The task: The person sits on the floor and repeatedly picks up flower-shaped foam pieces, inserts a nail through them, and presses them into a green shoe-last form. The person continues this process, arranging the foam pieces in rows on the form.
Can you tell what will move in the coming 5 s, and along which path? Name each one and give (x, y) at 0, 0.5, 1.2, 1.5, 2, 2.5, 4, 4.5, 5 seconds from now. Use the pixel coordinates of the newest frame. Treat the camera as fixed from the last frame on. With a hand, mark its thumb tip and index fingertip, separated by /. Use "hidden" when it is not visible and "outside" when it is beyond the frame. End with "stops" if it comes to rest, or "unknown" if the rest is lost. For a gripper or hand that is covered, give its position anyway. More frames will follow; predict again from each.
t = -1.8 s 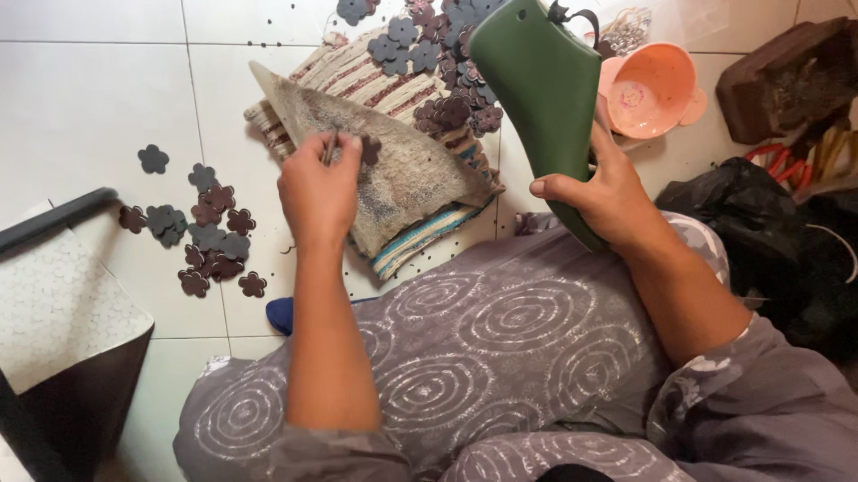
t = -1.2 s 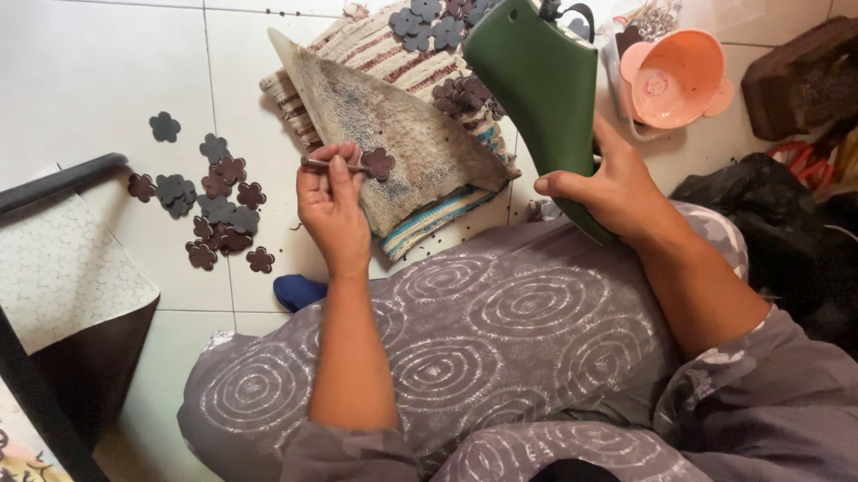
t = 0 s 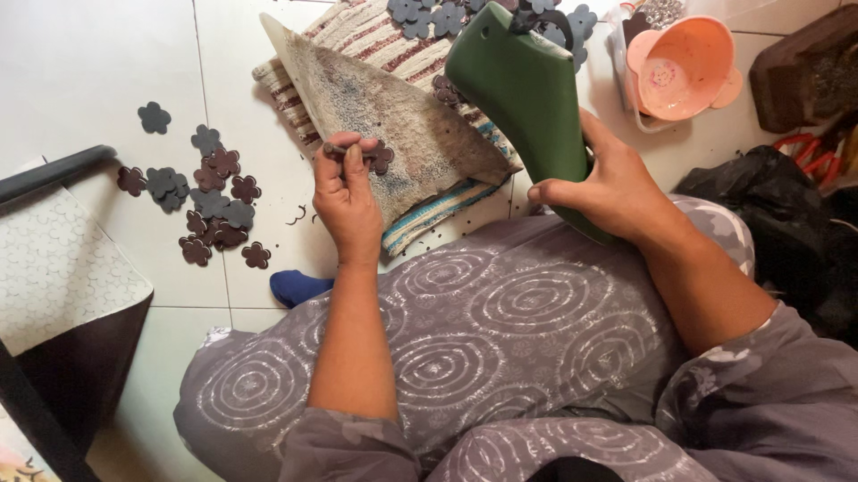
green shoe last: (526, 100) (513, 111) (382, 175) (384, 152) (396, 132) (424, 160) (456, 143) (421, 188) (454, 204)
long metal nail: (347, 151) (352, 154) (364, 150) (369, 149) (374, 151) (358, 148) (372, 168) (362, 168) (353, 169)
brown foam flower: (379, 158) (380, 163) hidden hidden hidden (378, 160) (391, 181) hidden hidden
left hand: (356, 150)/(357, 140) (368, 152)/(370, 144) (373, 161)/(369, 152) (371, 160)/(365, 143) (377, 161)/(371, 143) (365, 154)/(364, 142) (381, 173)/(385, 159) (384, 177)/(385, 169) (353, 167)/(360, 154)
right hand: (539, 193)/(549, 112) (532, 217)/(528, 136) (438, 267)/(436, 149) (440, 303)/(443, 168) (450, 288)/(461, 172) (467, 255)/(481, 145) (489, 231)/(499, 131) (472, 273)/(476, 165) (503, 271)/(484, 171)

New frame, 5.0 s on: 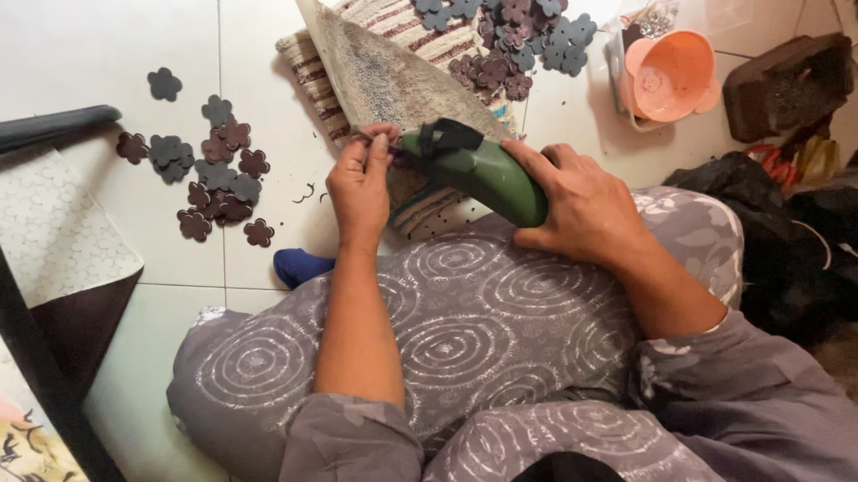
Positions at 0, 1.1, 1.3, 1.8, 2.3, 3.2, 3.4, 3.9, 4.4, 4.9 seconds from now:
green shoe last: (480, 171) (561, 78) (634, 47) (418, 76) (377, 85) stops
long metal nail: (375, 141) (394, 102) (440, 34) (211, 222) (146, 206) (162, 194) (162, 195) (177, 199) (184, 199) (185, 198)
brown foam flower: hidden (434, 105) (513, 24) hidden hidden hidden hidden hidden hidden hidden
grey and brown foam flower: (216, 110) (216, 110) (216, 110) (216, 110) (216, 110) (257, 152) (262, 147) (390, 138) (395, 164) (398, 168)
left hand: (376, 138)/(383, 127) (426, 104)/(412, 102) (469, 31)/(448, 17) (222, 206)/(232, 187) (148, 188)/(155, 172) (160, 175)/(165, 161) (164, 177)/(167, 164) (165, 174)/(172, 161) stops
right hand: (522, 240)/(509, 142) (559, 166)/(594, 82) (585, 126)/(636, 53) (441, 152)/(464, 57) (284, 166)/(267, 149) (255, 171)/(236, 145) (258, 170)/(245, 144) (376, 145)/(369, 127) (387, 167)/(378, 153) (373, 121)/(366, 106)

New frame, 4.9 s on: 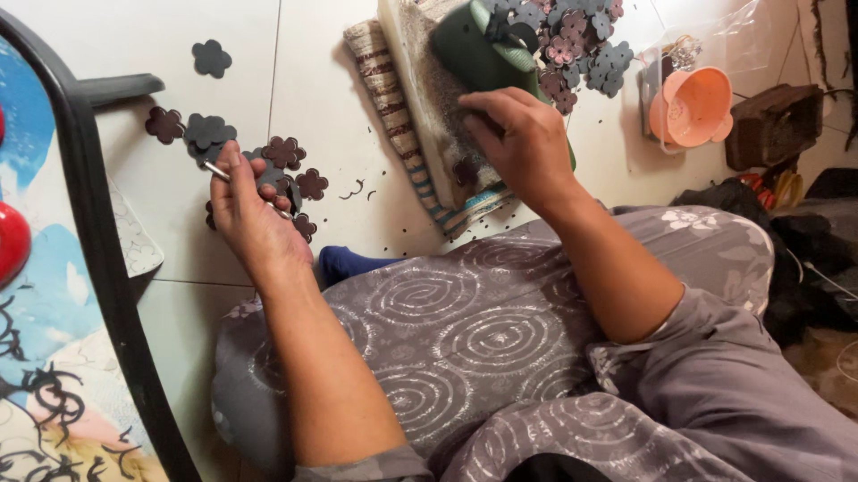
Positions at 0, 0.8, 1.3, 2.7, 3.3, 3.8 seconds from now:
long metal nail: (241, 186) (218, 197) (224, 197) (210, 205) (218, 203) (222, 199)
brown foam flower: (283, 151) (281, 156) (363, 120) (441, 103) stops
brown foam flower: (311, 183) (311, 183) (311, 183) (311, 183) (320, 187) (492, 159)
left hand: (233, 156)/(234, 143) (197, 168)/(200, 156) (205, 168)/(203, 155) (176, 174)/(193, 168) (188, 173)/(196, 163) (195, 168)/(200, 159)
right hand: (469, 122)/(465, 106) (291, 165)/(278, 144) (376, 117)/(374, 108) (297, 161)/(297, 147) (327, 185)/(322, 172) (504, 160)/(497, 156)

